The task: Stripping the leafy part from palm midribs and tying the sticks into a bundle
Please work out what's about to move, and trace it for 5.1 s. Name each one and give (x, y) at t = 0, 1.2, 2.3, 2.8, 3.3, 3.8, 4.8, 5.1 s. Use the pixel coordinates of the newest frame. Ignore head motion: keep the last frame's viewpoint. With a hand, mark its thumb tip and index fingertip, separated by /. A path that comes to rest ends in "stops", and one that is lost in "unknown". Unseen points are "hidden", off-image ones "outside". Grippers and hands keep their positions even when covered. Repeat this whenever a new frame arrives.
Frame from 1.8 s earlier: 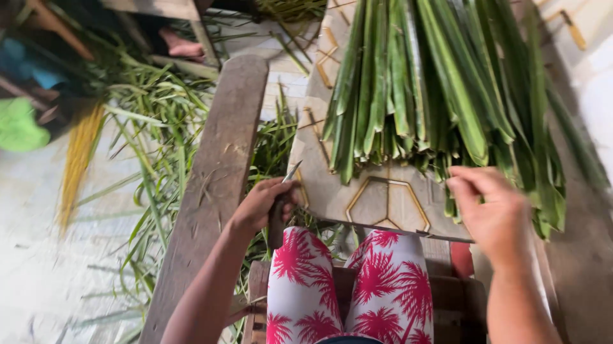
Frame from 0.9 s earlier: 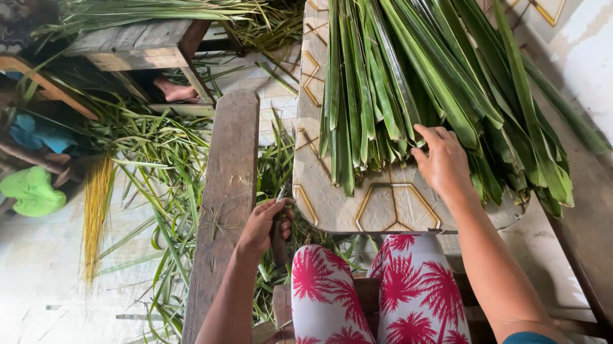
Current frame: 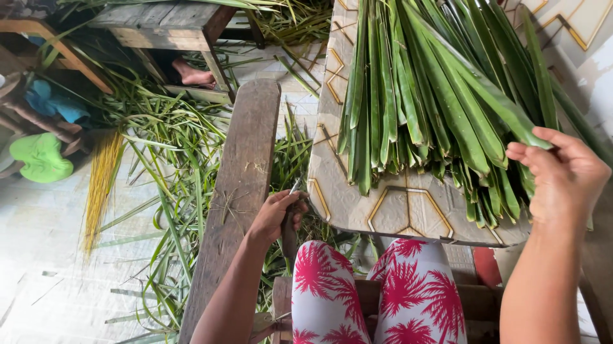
small knife with dark wooden handle: (288, 220) (282, 204) (275, 201) (277, 201) (277, 201) (276, 201) (260, 199) (268, 197)
palm leaflet with thin midrib: (469, 73) (437, 93) (240, 155) (257, 161) (266, 153) (274, 129) (206, 140) (191, 141)
left hand: (298, 193)/(307, 197) (291, 182)/(302, 180) (273, 173)/(283, 174) (277, 174)/(289, 177) (282, 178)/(293, 179) (284, 180)/(296, 179) (254, 167)/(263, 164) (258, 167)/(267, 168)
right hand: (522, 148)/(532, 130) (526, 174)/(507, 180) (332, 227)/(327, 234) (321, 236)/(327, 250) (307, 244)/(316, 254) (317, 226)/(322, 231) (305, 210)/(308, 212) (310, 191)/(313, 193)

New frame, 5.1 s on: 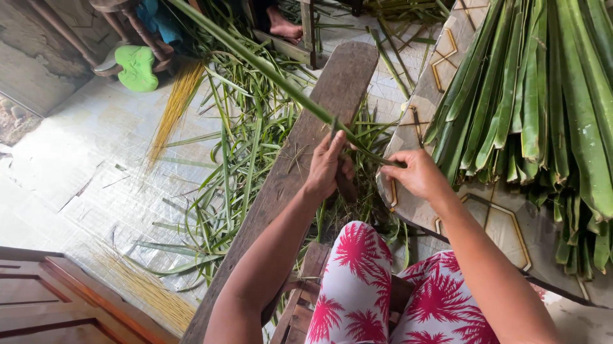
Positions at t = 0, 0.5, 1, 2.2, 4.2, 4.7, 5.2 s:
small knife with dark wooden handle: (340, 164) (367, 187) (363, 187) (356, 182) (260, 151) (238, 152) (253, 149)
palm leaflet with thin midrib: (287, 86) (320, 85) (317, 89) (274, 106) (394, 150) (402, 125) (413, 91)
left hand: (341, 131)/(348, 135) (372, 161)/(380, 164) (371, 162)/(377, 164) (359, 155)/(365, 154) (257, 127)/(260, 124) (233, 135)/(235, 131) (248, 131)/(246, 126)
right hand: (383, 173)/(385, 175) (394, 149)/(396, 157) (390, 154)/(393, 165) (376, 162)/(381, 160) unknown

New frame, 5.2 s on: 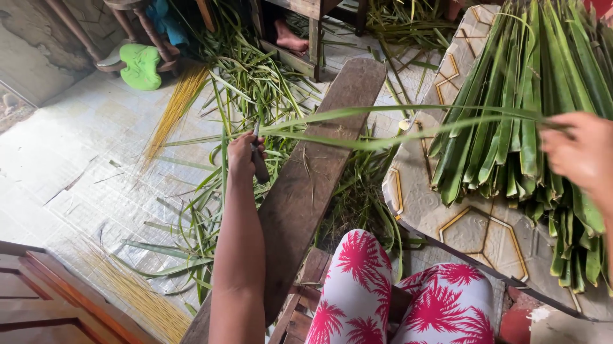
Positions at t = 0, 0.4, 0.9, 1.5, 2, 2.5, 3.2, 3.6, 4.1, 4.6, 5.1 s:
small knife with dark wooden handle: (258, 153) (259, 155) (262, 151) (279, 148) (334, 171) (346, 183) (360, 185) (354, 183) (338, 175) (309, 162) (271, 156)
palm leaflet with thin midrib: (421, 108) (372, 65) (341, 56) (378, 202) (404, 204) (368, 173) (380, 166) (380, 168) (377, 173) (372, 180) (369, 183)
left hand: (254, 135)/(253, 130) (254, 136)/(253, 133) (259, 132)/(258, 128) (282, 130)/(289, 116) (346, 152)/(351, 153) (358, 165)/(362, 162) (372, 169)/(377, 164) (369, 168)/(374, 164) (354, 157)/(358, 152) (320, 140)/(324, 134) (275, 132)/(277, 125)
right hand: (528, 134)/(523, 121) (380, 94)/(376, 100) (347, 97)/(342, 95) (424, 247)/(418, 253) (433, 234)/(422, 238) (370, 175)/(370, 174) (383, 171)/(384, 171) (382, 174)/(382, 174) (379, 178)/(380, 177) (375, 185)/(376, 184) (372, 187)/(372, 186)

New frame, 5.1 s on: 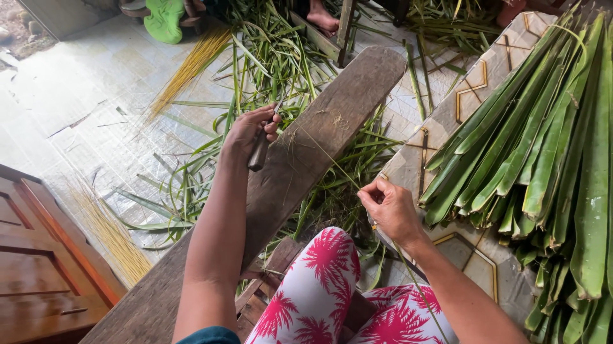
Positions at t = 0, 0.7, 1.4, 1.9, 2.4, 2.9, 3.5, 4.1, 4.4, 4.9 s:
small knife with dark wooden handle: (264, 137) (352, 183) (351, 185) (348, 177) (312, 148) (276, 130) (347, 178) (317, 155) (298, 141) (317, 160)
palm leaflet with thin midrib: (358, 188) (380, 177) (380, 174) (377, 171) (369, 178) (365, 181) (379, 168) (370, 173) (368, 178) (376, 170)
left hand: (273, 112)/(277, 105) (367, 168)/(376, 158) (368, 167)/(375, 161) (364, 160)/(369, 155) (324, 126)/(326, 119) (277, 105)/(281, 97) (365, 165)/(372, 158) (332, 136)/(338, 127) (307, 118)/(311, 110) (333, 139)/(340, 130)
right hand: (361, 193)/(361, 191) (378, 172)/(380, 173) (378, 171)/(379, 174) (378, 171)/(377, 175) (371, 178)/(371, 181) (368, 184)/(369, 186) (379, 168)/(380, 170) (370, 176)/(371, 177) (367, 181)/(368, 181) (374, 172)/(377, 170)

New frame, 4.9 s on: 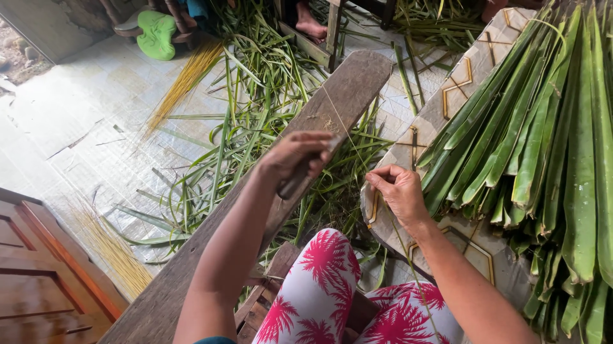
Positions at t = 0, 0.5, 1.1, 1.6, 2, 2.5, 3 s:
small knife with dark wooden handle: (308, 166) (319, 170) (271, 140) (338, 182) (297, 147) (340, 184) (338, 181)
palm leaflet with thin midrib: (367, 172) (362, 176) (357, 180) (367, 169) (356, 180) (370, 170) (367, 167)
left hand: (322, 145)/(329, 135) (333, 153)/(342, 144) (272, 120)/(273, 110) (353, 164)/(362, 156) (303, 122)/(306, 115) (357, 171)/(366, 163) (354, 168)/(362, 163)
right hand: (365, 175)/(368, 173) (362, 179)/(364, 176) (358, 185)/(359, 183) (365, 171)/(366, 172) (357, 186)/(357, 182) (368, 173)/(370, 171) (367, 172)/(369, 172)

